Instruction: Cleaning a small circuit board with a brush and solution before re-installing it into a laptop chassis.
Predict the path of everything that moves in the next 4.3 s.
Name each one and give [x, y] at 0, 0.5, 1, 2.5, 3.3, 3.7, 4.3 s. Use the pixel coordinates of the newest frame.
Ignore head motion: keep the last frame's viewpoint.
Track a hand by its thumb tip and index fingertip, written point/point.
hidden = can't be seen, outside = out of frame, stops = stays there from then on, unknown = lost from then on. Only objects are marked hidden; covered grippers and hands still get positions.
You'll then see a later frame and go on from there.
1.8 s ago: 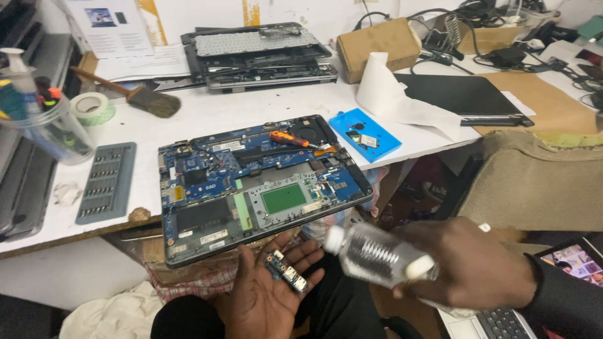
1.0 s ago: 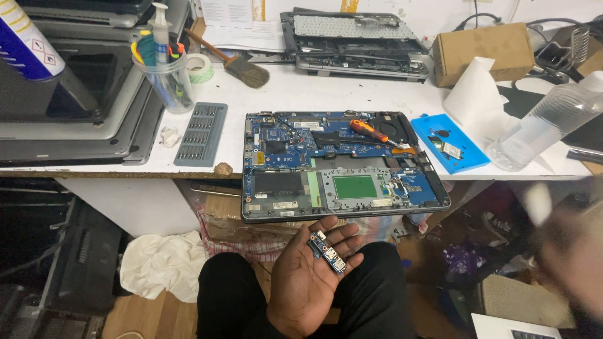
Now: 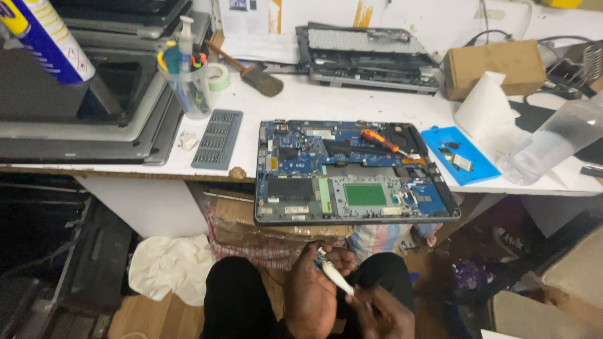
small blue USB circuit board: [320, 259] [318, 259] [305, 256] [311, 268] [317, 263] [321, 272] [327, 279]
white toothbrush: [344, 284] [333, 276] [323, 273] [325, 290] [364, 298] [337, 277] [339, 277]
left hand: [310, 247]/[328, 251] [308, 248]/[330, 250] [293, 242]/[314, 247] [294, 253]/[308, 251] [301, 248]/[316, 242] [304, 251]/[329, 248] [310, 254]/[339, 255]
right hand: [349, 294]/[352, 300] [338, 285]/[342, 298] [327, 284]/[341, 306] [331, 298]/[341, 311] [361, 311]/[368, 303] [347, 291]/[343, 290] [352, 292]/[344, 276]

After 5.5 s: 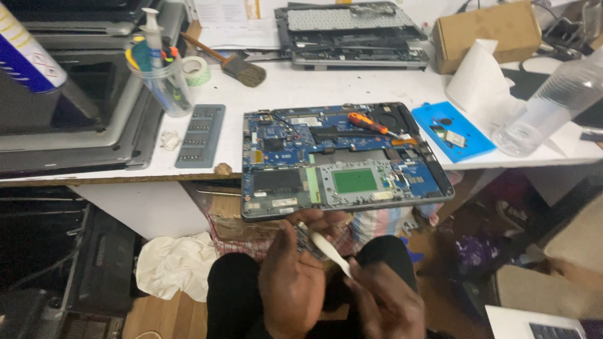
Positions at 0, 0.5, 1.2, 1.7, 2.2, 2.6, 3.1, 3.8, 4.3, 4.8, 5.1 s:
small blue USB circuit board: [308, 241] [298, 239] [302, 241] [300, 245] [307, 246] [313, 249] [326, 262] [335, 267] [339, 259] [337, 257] [331, 260]
white toothbrush: [339, 262] [367, 284] [349, 270] [343, 273] [340, 264] [339, 272] [377, 252] [561, 210] [519, 247] [475, 285] [422, 302]
clear plastic bottle with white cap: [547, 106] [547, 106] [547, 106] [547, 106] [547, 106] [547, 106] [547, 106] [547, 106] [487, 173] [423, 243] [366, 269]
left hand: [282, 225]/[319, 217] [265, 221]/[296, 224] [270, 227]/[308, 229] [267, 231]/[308, 238] [279, 232]/[316, 239] [279, 230]/[320, 241] [310, 237]/[328, 233] [307, 236]/[351, 227] [298, 226]/[353, 219] [297, 228]/[350, 214] [295, 233]/[350, 219]
right hand: [347, 278]/[346, 275] [372, 295]/[372, 293] [359, 283]/[354, 284] [353, 281]/[347, 288] [351, 273]/[346, 283] [357, 286]/[348, 280] [350, 266]/[349, 279] [492, 190]/[504, 186] unknown

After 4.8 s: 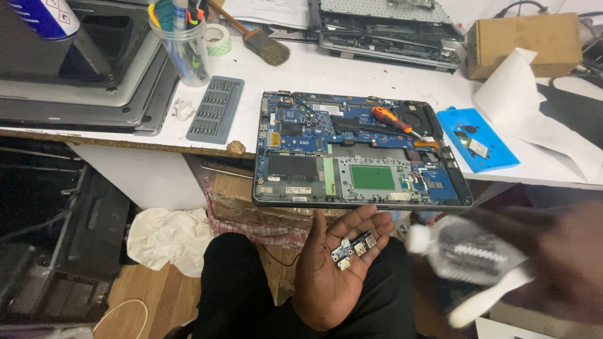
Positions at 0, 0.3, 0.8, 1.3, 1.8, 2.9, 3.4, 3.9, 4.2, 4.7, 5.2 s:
small blue USB circuit board: [353, 250] [348, 253] [347, 255] [347, 252] [349, 252] [363, 256] [349, 243] [344, 240] [328, 238] [326, 237] [333, 244]
white toothbrush: [490, 297] [434, 306] [431, 312] [424, 306] [425, 312] [599, 127] [471, 225] [356, 247] [353, 244] [340, 247] [350, 269]
clear plastic bottle with white cap: [471, 250] [409, 274] [411, 266] [420, 255] [422, 259] [597, 126] [590, 123] stops
left hand: [316, 215]/[371, 209] [314, 221]/[372, 214] [311, 222]/[369, 215] [311, 220]/[368, 209] [312, 221]/[368, 211] [322, 218]/[379, 216] [310, 211]/[363, 203] [292, 213]/[357, 197] [272, 220]/[334, 187] [287, 224]/[327, 186] [279, 219]/[345, 194]
right hand: [481, 304]/[439, 221] [447, 302]/[440, 255] [460, 289]/[438, 247] [465, 278]/[442, 251] [465, 287]/[438, 254] [571, 129]/outside [479, 244]/[479, 225] [388, 248]/[370, 252] [376, 249]/[366, 256] [355, 270]/[356, 300] [364, 275]/[365, 292]

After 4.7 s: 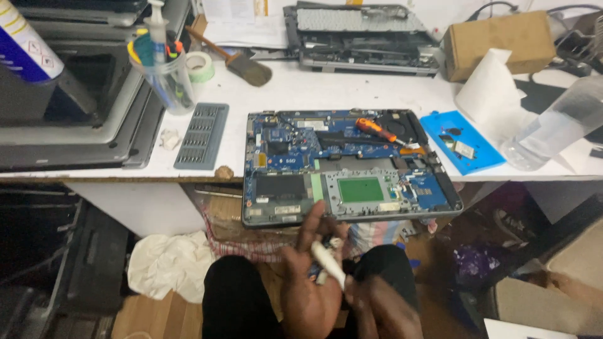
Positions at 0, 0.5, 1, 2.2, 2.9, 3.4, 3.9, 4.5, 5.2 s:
small blue USB circuit board: [321, 264] [328, 271] [341, 273] [336, 275] [332, 276] [322, 282] [323, 281] [319, 287] [343, 290]
white toothbrush: [336, 272] [347, 295] [360, 283] [334, 285] [345, 294] [373, 271] [393, 274] [354, 291] [386, 277]
left hand: [280, 254]/[318, 210] [272, 249]/[337, 217] [267, 247]/[354, 225] [265, 263]/[338, 219] [251, 251]/[348, 221] [271, 257]/[333, 223] [265, 254]/[333, 228] [281, 265]/[333, 231] [315, 279]/[340, 237]
right hand: [352, 295]/[356, 327] [362, 300]/[364, 318] [402, 295]/[370, 288] [364, 301]/[351, 303] [385, 306]/[363, 300] [399, 289]/[386, 289] [394, 289]/[399, 276] [370, 302]/[365, 315] [359, 307]/[359, 295]

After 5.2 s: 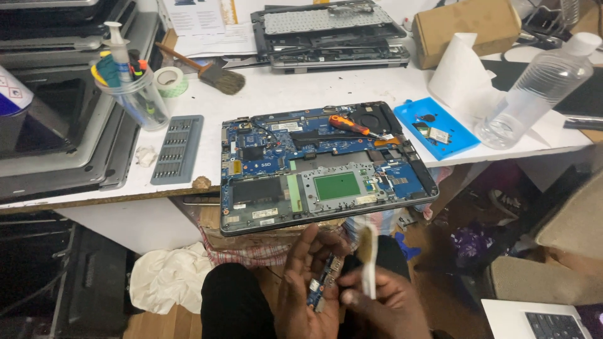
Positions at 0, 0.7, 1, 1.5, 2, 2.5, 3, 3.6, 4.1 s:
small blue USB circuit board: [324, 282] [334, 296] [335, 268] [313, 254] [319, 256] [313, 267] [313, 264] [315, 264] [318, 264]
white toothbrush: [369, 264] [342, 279] [473, 185] [480, 214] [488, 245] [418, 308] [418, 313] [418, 311] [419, 319]
clear plastic bottle with white cap: [534, 96] [534, 96] [534, 96] [519, 109] [457, 216] [380, 273] [377, 273] [377, 266] [378, 277]
left hand: [288, 274]/[315, 230] [289, 237]/[359, 243] [290, 229]/[351, 226] [262, 233]/[319, 207] [269, 242]/[320, 208] [267, 254]/[314, 219] [269, 254]/[314, 219] [273, 250]/[315, 220] [275, 250]/[317, 221]
right hand: [345, 296]/[345, 284] [346, 295]/[343, 288] [463, 177]/[461, 175] [514, 96]/[510, 86] [483, 264]/[451, 189] [442, 296]/[395, 238] [449, 298]/[394, 237] [457, 295]/[401, 241] [446, 300]/[408, 254]

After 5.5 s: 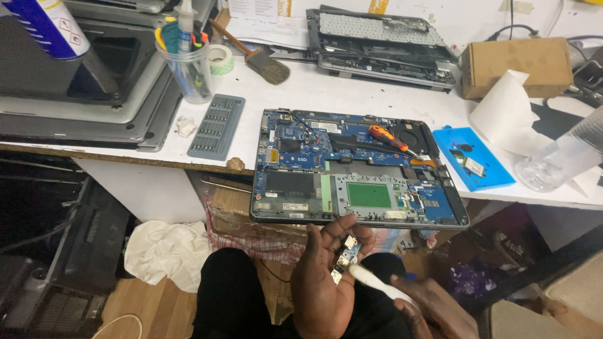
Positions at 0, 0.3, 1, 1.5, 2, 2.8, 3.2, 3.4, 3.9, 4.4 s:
small blue USB circuit board: [346, 259] [338, 253] [322, 254] [331, 261] [312, 248] [322, 261] [322, 270] [329, 266] [324, 264] [316, 264]
white toothbrush: [383, 286] [349, 266] [339, 281] [344, 285] [334, 287] [362, 290] [355, 272] [346, 277] [340, 289] [352, 278]
left hand: [310, 230]/[356, 221] [298, 231]/[348, 217] [281, 229]/[335, 210] [287, 231]/[341, 214] [247, 240]/[310, 204] [264, 235]/[328, 219] [276, 239]/[331, 225] [279, 236]/[335, 223] [273, 247]/[322, 213] [289, 283]/[306, 202]
right hand: [393, 302]/[384, 287] [364, 286]/[368, 298] [363, 302]/[349, 294] [365, 300]/[348, 292] [358, 301]/[343, 293] [388, 304]/[366, 290] [369, 301]/[359, 296] [364, 309]/[358, 301] [355, 304]/[344, 296] [376, 291]/[363, 283]

